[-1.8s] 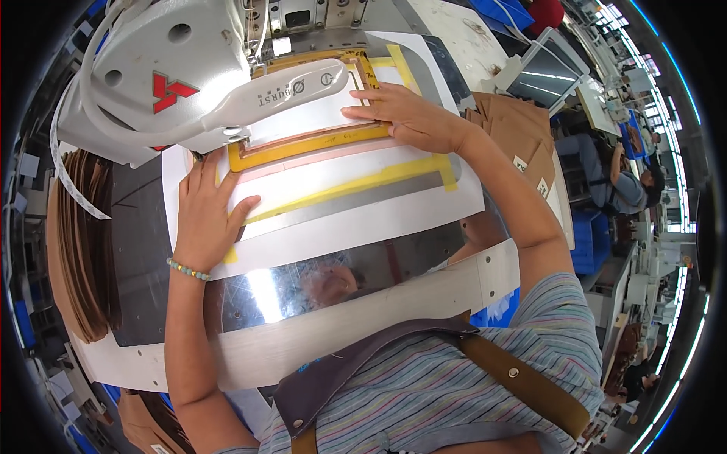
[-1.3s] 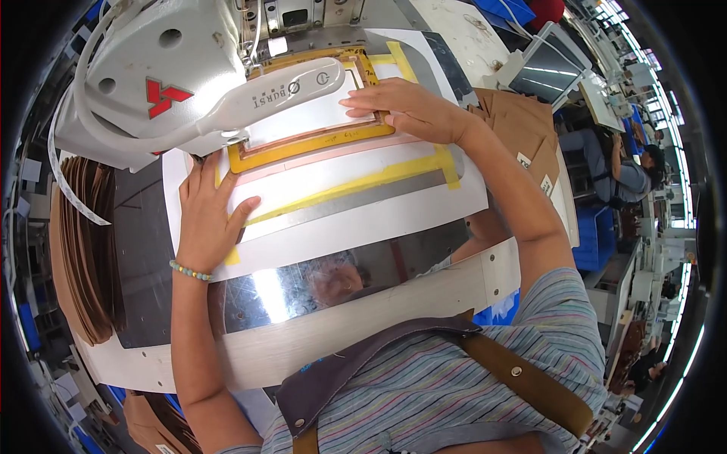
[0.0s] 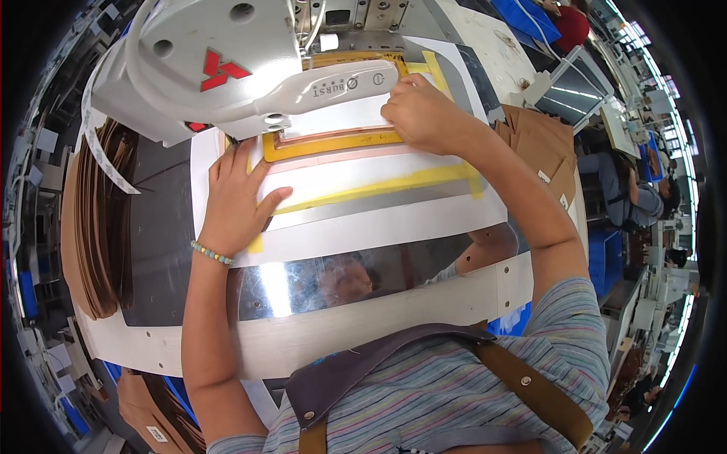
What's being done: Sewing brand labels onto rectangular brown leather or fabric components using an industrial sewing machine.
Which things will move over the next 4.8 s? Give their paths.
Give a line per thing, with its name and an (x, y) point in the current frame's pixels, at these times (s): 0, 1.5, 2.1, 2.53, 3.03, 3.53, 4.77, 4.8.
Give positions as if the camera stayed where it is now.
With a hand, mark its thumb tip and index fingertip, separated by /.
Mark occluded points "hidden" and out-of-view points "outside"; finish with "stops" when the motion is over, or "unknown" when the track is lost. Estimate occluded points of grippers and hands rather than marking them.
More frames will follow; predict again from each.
large brown fabric panel: hidden (68, 245) (65, 241) (59, 224) (165, 234) (179, 199) (377, 112) (373, 112)
right hand: (399, 117)/(399, 124) (366, 147)/(348, 142) (362, 148)/(344, 144) (363, 156)/(343, 152) (285, 212)/(268, 209) (282, 202)/(282, 202) (445, 173)/(449, 139) (444, 173)/(448, 139)

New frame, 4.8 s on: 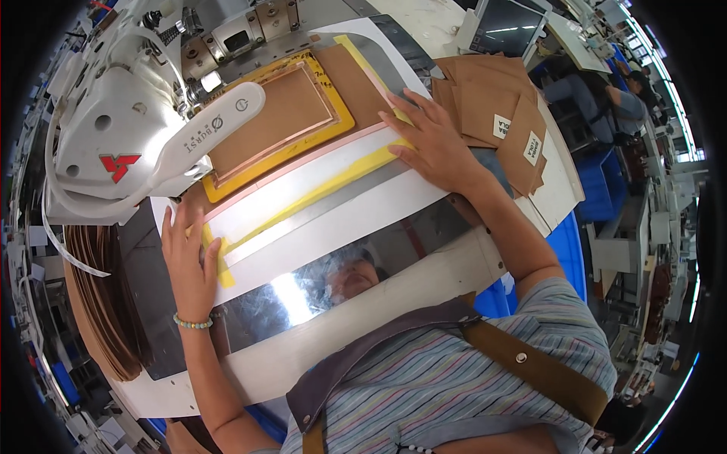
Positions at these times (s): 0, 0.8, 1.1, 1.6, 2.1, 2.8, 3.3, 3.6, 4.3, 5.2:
large brown fabric panel: (284, 121) (250, 143) (290, 124) (364, 82) stops
brown pocket piece with white label: (525, 144) (525, 144) (525, 144) (528, 145) (514, 149) (272, 113) (254, 128) (258, 132) (274, 123) (262, 121)
left hand: (212, 238)/(200, 209) (217, 238)/(201, 213) (205, 238)/(196, 209) (200, 239)/(193, 209) (194, 242)/(185, 212) (201, 201)/(195, 177) (217, 175)/(222, 143) (207, 176)/(215, 152) (201, 176)/(200, 156) (194, 174)/(190, 156)
right hand: (391, 150)/(385, 115) (400, 144)/(389, 116) (393, 150)/(387, 117) (542, 108)/(545, 97) (531, 149)/(530, 145) (276, 108)/(272, 105) (255, 123)/(251, 122) (258, 140)/(247, 141) (251, 162)/(228, 172) (241, 167)/(221, 177)

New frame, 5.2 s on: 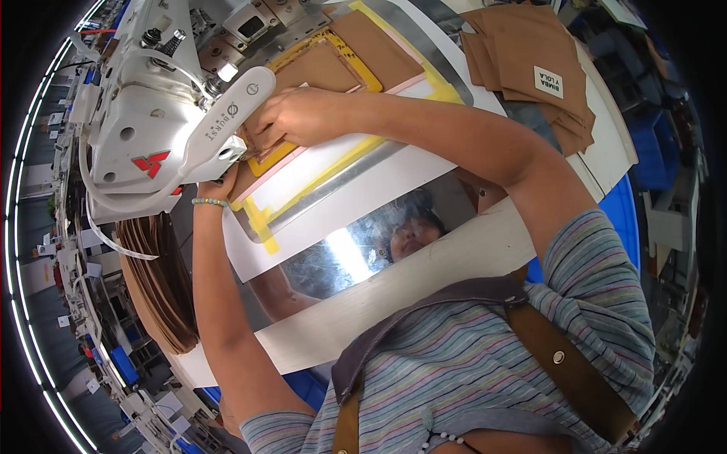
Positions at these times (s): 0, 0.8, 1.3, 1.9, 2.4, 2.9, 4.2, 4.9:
large brown fabric panel: (369, 54) (369, 54) (394, 67) (386, 74) (381, 68) (311, 151) (334, 138) (350, 131)
brown pocket piece with white label: (302, 91) (313, 92) (319, 124) (328, 140) (327, 141) (320, 145) stops
left hand: (240, 149)/(234, 133) (241, 148)/(237, 135) (237, 171)/(233, 160) (260, 198)/(261, 179) (294, 192)/(295, 161) (304, 184)/(299, 155) (361, 145)/(351, 118) (346, 149)/(337, 124)
right hand: (284, 138)/(265, 149) (283, 121)/(267, 123) (290, 137)/(270, 144) (342, 132)/(320, 127) (383, 111)/(361, 97) (383, 105)/(360, 95) (377, 108)/(357, 102) (430, 93)/(412, 88)

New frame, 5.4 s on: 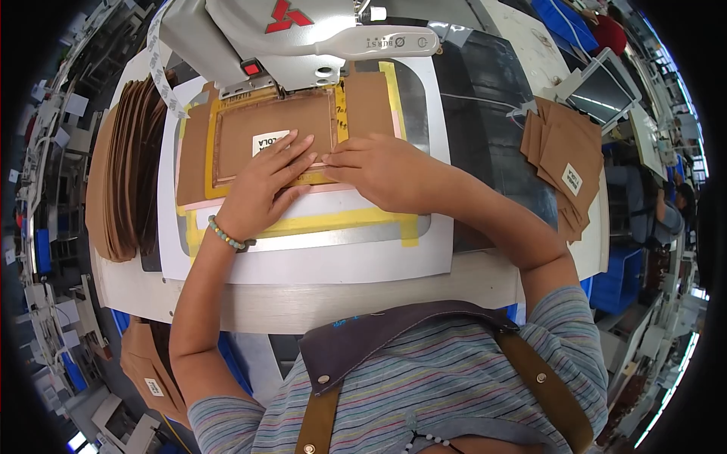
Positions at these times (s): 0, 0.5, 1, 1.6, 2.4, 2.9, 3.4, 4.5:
large brown fabric panel: (286, 136) (285, 133) (281, 135) (274, 135) (277, 129) (283, 134) (263, 106) (99, 317)
brown pocket piece with white label: (270, 134) (269, 133) (268, 132) (258, 122) (263, 130) (263, 130) (270, 93) (101, 334)
left hand: (303, 190)/(313, 157) (304, 190)/(319, 153) (305, 179)/(315, 144) (296, 153)/(301, 125) (190, 142)/(180, 126) (211, 141)/(207, 124) (229, 115)/(218, 102) (109, 385)/(95, 380)
right hand: (353, 185)/(329, 172) (348, 183)/(332, 173) (376, 174)/(361, 155) (377, 155)/(369, 141) (376, 154)/(359, 133) (368, 173)/(354, 151) (277, 163)/(274, 152) (294, 138)/(297, 132)

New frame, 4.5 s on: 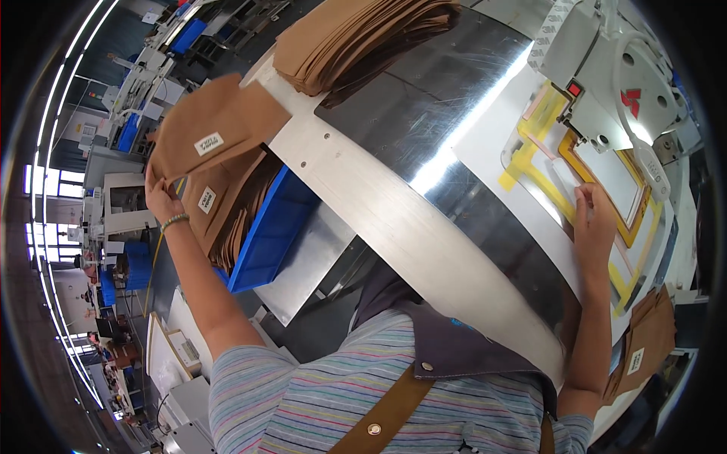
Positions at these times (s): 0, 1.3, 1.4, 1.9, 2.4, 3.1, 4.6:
large brown fabric panel: (222, 119) (223, 185) stops
brown pocket piece with white label: (204, 134) (209, 192) stops
white backing sheet: hidden (612, 184) (597, 169) (592, 166) (593, 166) (602, 177) (608, 172)
left hand: (161, 180)/(152, 163) (354, 79)/(360, 63) (440, 110)/(454, 93) (542, 178)/(547, 146) (542, 178)/(549, 144) (540, 172)/(549, 141) (550, 170)/(552, 142)
right hand: (580, 195)/(583, 193) (624, 175)/(625, 173) (608, 171)/(610, 171) (586, 175)/(590, 172) (592, 175)/(596, 170) (621, 220)/(620, 218) (621, 217)/(614, 196)

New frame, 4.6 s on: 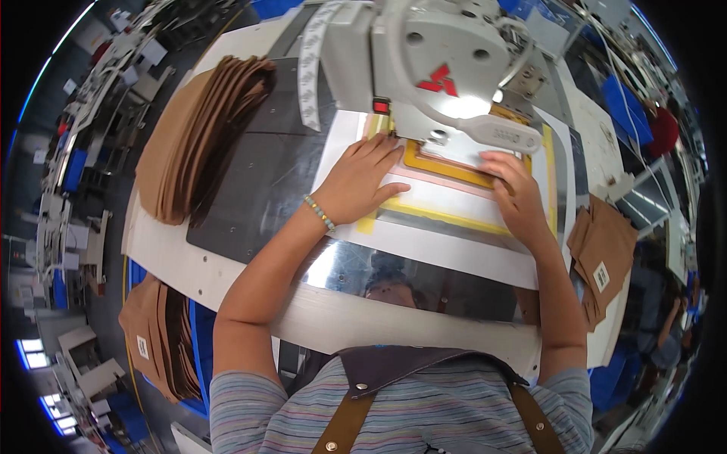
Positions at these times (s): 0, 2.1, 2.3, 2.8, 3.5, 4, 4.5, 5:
large brown fabric panel: (168, 142) (314, 164) (305, 160) (377, 145) (476, 155) (476, 152) (475, 149) (466, 153)
left hand: (405, 187)/(398, 156) (284, 212)/(303, 192) (237, 221)/(239, 210) (274, 165)/(284, 152) (362, 184)/(373, 157) (352, 183)/(366, 157) (357, 180)/(371, 154) (360, 183)/(368, 159)
right hand: (500, 183)/(484, 169) (396, 208)/(393, 201) (387, 201)/(389, 201) (456, 206)/(459, 204) (532, 230)/(543, 205) (536, 226)/(543, 204) stops

